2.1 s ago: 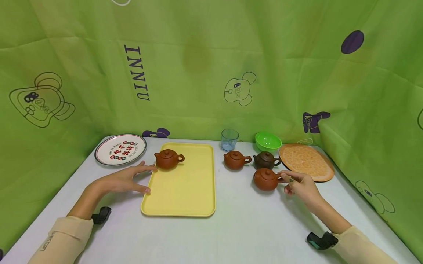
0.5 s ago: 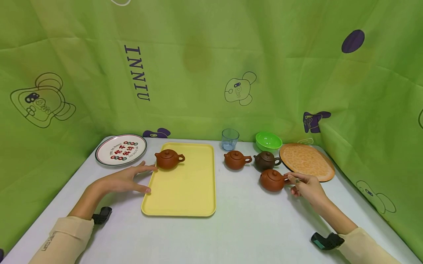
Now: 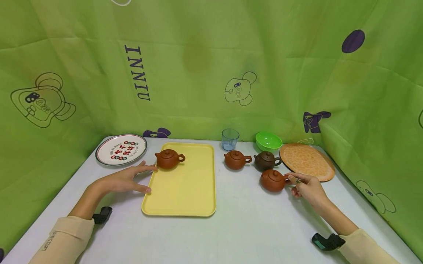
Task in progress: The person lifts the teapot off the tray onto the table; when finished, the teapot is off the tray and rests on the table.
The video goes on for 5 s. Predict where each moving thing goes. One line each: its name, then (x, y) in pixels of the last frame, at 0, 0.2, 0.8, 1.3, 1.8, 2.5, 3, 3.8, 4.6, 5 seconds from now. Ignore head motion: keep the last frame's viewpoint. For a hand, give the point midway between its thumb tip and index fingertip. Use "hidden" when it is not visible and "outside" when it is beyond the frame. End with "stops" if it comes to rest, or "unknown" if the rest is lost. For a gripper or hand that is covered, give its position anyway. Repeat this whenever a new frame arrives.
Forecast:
right hand: (288, 177) (288, 176) (288, 173) (274, 163) (252, 161) (217, 162) (197, 159) (184, 156) (180, 157) (178, 156)

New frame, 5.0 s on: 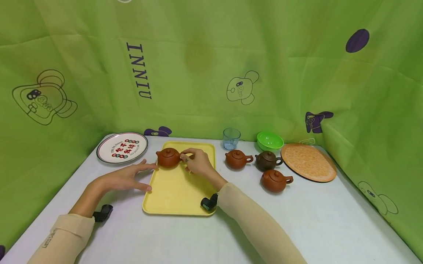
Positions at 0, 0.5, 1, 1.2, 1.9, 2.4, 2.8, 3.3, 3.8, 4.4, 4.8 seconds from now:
reddish-brown clay teapot: (169, 158) (169, 158) (171, 159) (172, 159) (182, 155) (198, 159) (213, 165) (227, 170) (232, 174) (236, 176) (237, 177)
right hand: (179, 155) (179, 155) (182, 155) (183, 155) (195, 151) (211, 155) (226, 161) (241, 167) (247, 171) (251, 173) (252, 173)

